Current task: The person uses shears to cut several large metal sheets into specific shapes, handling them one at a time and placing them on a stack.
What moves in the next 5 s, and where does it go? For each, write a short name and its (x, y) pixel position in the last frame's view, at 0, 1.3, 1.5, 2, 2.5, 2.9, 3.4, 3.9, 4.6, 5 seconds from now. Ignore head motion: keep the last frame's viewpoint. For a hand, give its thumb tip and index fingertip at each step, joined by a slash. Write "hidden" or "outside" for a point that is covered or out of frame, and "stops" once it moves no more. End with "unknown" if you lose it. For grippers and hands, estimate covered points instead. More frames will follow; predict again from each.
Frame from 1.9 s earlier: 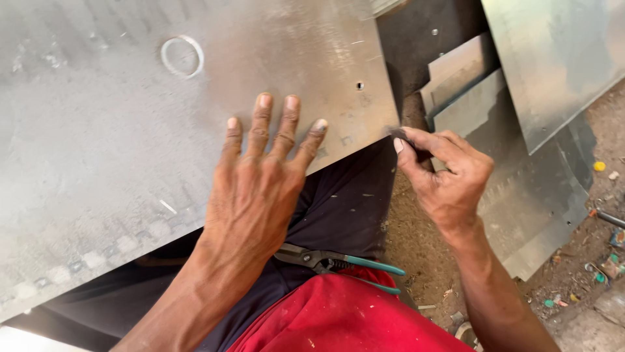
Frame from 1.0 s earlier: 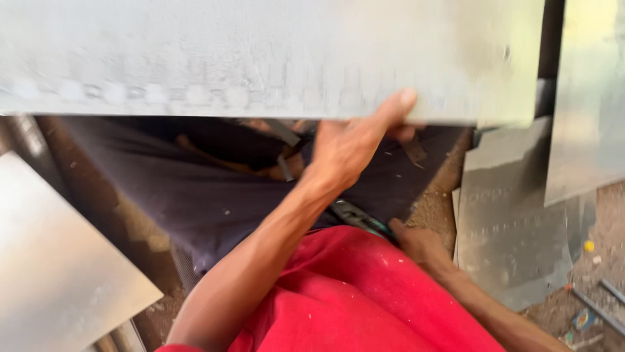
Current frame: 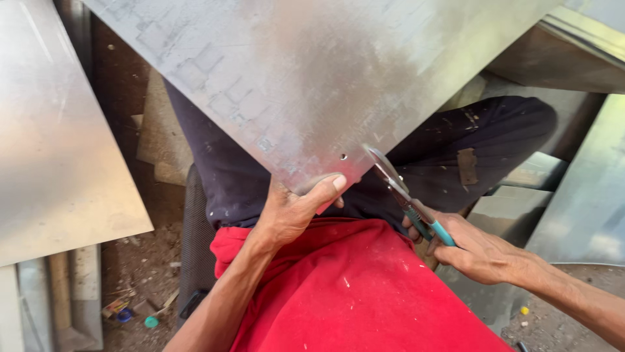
large notched metal sheet: (317, 68) (440, 48) (442, 56) (423, 54) (417, 39) (410, 33) (421, 3) outside outside (555, 8)
teal-handled metal shears: (408, 200) (447, 212) (432, 216) (421, 215) (433, 198) (449, 184) (429, 214) (445, 201) (514, 211) (487, 192)
left hand: (339, 180)/(334, 169) (489, 146)/(487, 149) (487, 147)/(485, 147) (474, 151)/(470, 148) (468, 154)/(464, 150) (461, 154)/(459, 153) (483, 137)/(480, 119) (479, 128)/(477, 112) (540, 128)/(528, 130) (552, 156)/(546, 148)
right hand: (436, 254)/(405, 218) (430, 255)/(412, 222) (425, 233)/(409, 210) (412, 231)/(397, 220) (408, 224)/(406, 204) (418, 218)/(413, 198) (425, 238)/(422, 236) (430, 233)/(424, 231) (469, 230)/(466, 214) (472, 225)/(460, 209)

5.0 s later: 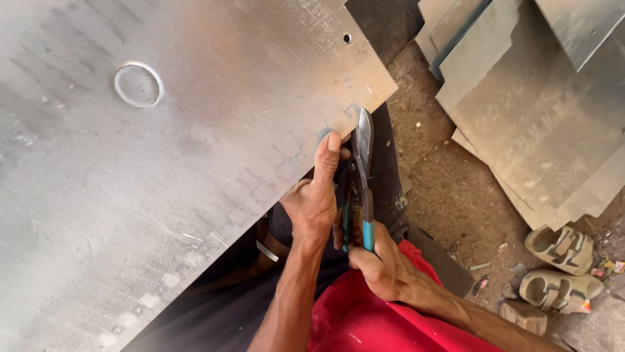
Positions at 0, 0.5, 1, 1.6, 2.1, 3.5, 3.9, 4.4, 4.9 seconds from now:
large notched metal sheet: (156, 127) (157, 147) (121, 234) (130, 248) (127, 251) (143, 210) (150, 213) (147, 222) (135, 210)
teal-handled metal shears: (360, 186) (361, 183) (377, 196) (311, 207) (312, 212) (370, 192) (343, 195) (345, 180) (319, 190)
left hand: (335, 142)/(331, 133) (329, 136)/(327, 130) (197, 261)/(198, 253) (211, 285)/(187, 267) (224, 295)/(207, 277) (124, 307)/(141, 309) (195, 236)/(222, 225) (193, 243)/(209, 229) (258, 171)/(264, 158)
right hand: (354, 254)/(339, 244) (355, 251)/(341, 245) (429, 227)/(389, 204) (355, 217)/(346, 209) (352, 221)/(348, 213) (390, 249)/(377, 244) (384, 245)/(358, 224) (378, 205)/(379, 194) (312, 270)/(307, 255)

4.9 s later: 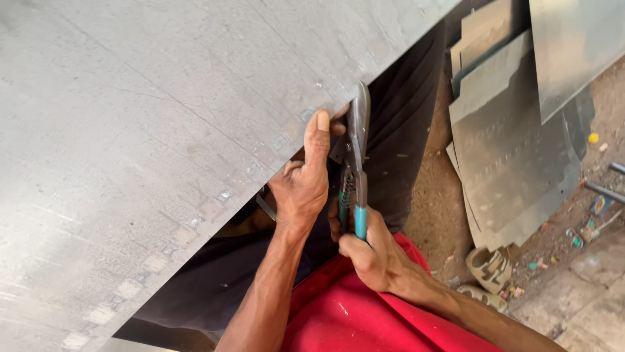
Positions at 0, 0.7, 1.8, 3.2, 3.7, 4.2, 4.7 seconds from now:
large notched metal sheet: (166, 122) (128, 127) (95, 245) (111, 254) (87, 247) (110, 192) (103, 150)
teal-handled metal shears: (354, 166) (417, 140) (328, 188) (347, 158) (356, 237) stops
small brown metal marking gauge: (340, 143) (340, 143) (340, 143) (340, 143) (340, 143) (380, 120) (330, 117)
left hand: (325, 124)/(327, 113) (347, 88)/(344, 81) (192, 223)/(208, 215) (252, 182)/(257, 167) (158, 319)/(171, 279) (216, 279)/(203, 278) (275, 181)/(291, 179)
right hand: (343, 243)/(334, 228) (403, 200)/(392, 194) (385, 229)/(353, 213) (395, 196)/(395, 180) (381, 209)/(387, 193) (357, 144)/(360, 126) (333, 121)/(332, 112)

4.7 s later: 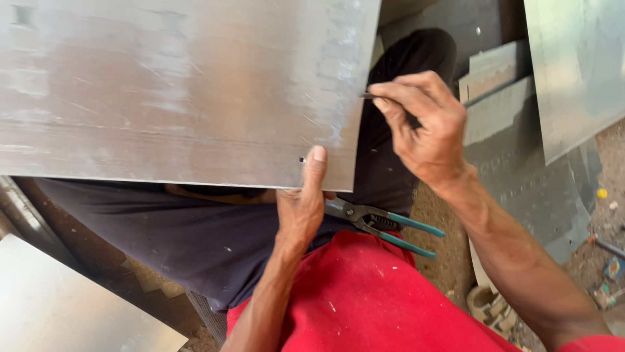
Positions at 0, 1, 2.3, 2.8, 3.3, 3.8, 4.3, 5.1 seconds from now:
large notched metal sheet: (186, 90) (173, 87) (268, 88) (296, 85) (271, 102) (173, 146) (139, 169) (178, 149)
teal-handled metal shears: (373, 221) (373, 221) (411, 241) (423, 192) (412, 216) (338, 218) (292, 230) (318, 219)
small brown metal marking gauge: (373, 96) (384, 126) hidden hidden hidden (303, 200) stops
left hand: (321, 141)/(330, 147) (316, 149)/(325, 157) (407, 145)/(405, 140) (411, 142)/(410, 135) (393, 149)/(390, 149) (215, 241)/(215, 233) (192, 259)/(200, 255) (264, 257)/(266, 255)
right hand: (379, 94)/(380, 85) (399, 124)/(378, 115) (421, 259)/(419, 250) (431, 247)/(418, 235) (418, 261)/(409, 253) (360, 267)/(339, 227) (298, 285)/(289, 245) (339, 259)/(337, 245)

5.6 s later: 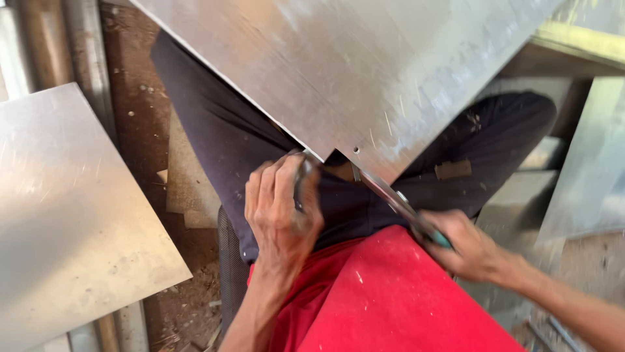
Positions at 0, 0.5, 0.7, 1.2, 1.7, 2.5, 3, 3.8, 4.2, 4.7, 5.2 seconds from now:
large notched metal sheet: (347, 64) (373, 41) (346, 53) (320, 75) (338, 56) (441, 67) (405, 65) (317, 70) (308, 75) (306, 69) (310, 66)
teal-handled metal shears: (405, 210) (438, 193) (418, 179) (398, 157) (432, 198) (452, 210) (445, 203) (430, 163) (425, 154) (402, 182) (417, 154)
rectangular metal offcut strip: (303, 181) (286, 174) (221, 183) (199, 209) (122, 77) stops
left hand: (321, 182)/(302, 163) (357, 160)/(355, 180) (301, 167)/(302, 158) (284, 182)/(283, 161) (363, 155)/(365, 151) (502, 158)/(498, 154) (475, 165)/(470, 159) (365, 167)/(354, 148) (338, 146)/(342, 133) (346, 141)/(343, 130) (341, 142)/(334, 136)
right hand: (430, 246)/(423, 237) (461, 221)/(448, 214) (457, 218)/(428, 195) (438, 183)/(425, 173) (456, 241)/(428, 229) (438, 253)/(431, 229) (426, 238)/(421, 226) (467, 212)/(430, 187) (463, 193)/(439, 176) (425, 241)/(400, 212) (442, 197)/(428, 188)

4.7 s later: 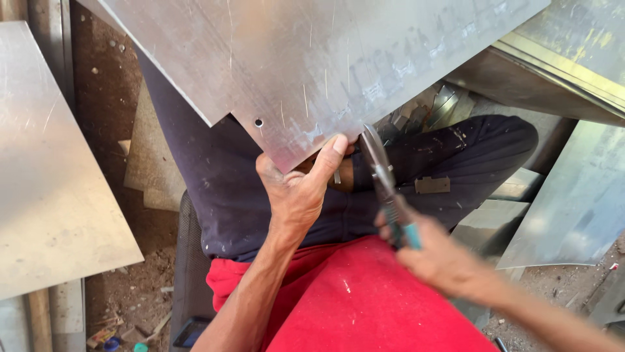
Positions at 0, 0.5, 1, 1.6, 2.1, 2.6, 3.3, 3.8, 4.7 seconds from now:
large notched metal sheet: (308, 61) (314, 59) (327, 60) (298, 56) outside outside outside outside hidden
teal-handled metal shears: (388, 191) (406, 164) (412, 165) (349, 195) (384, 199) (381, 227) stops
left hand: (339, 141)/(338, 130) (334, 142)/(328, 135) (338, 142)/(331, 130) (330, 148)/(322, 142) (362, 149)/(349, 143) (326, 175)/(319, 167) (322, 109)/(322, 99) outside unknown
right hand: (404, 251)/(382, 220) (425, 210)/(412, 199) (442, 207)/(439, 199) (355, 250)/(351, 239) (404, 233)/(402, 224) (408, 235)/(409, 219) (371, 165)/(359, 177) (474, 160)/(456, 166) outside

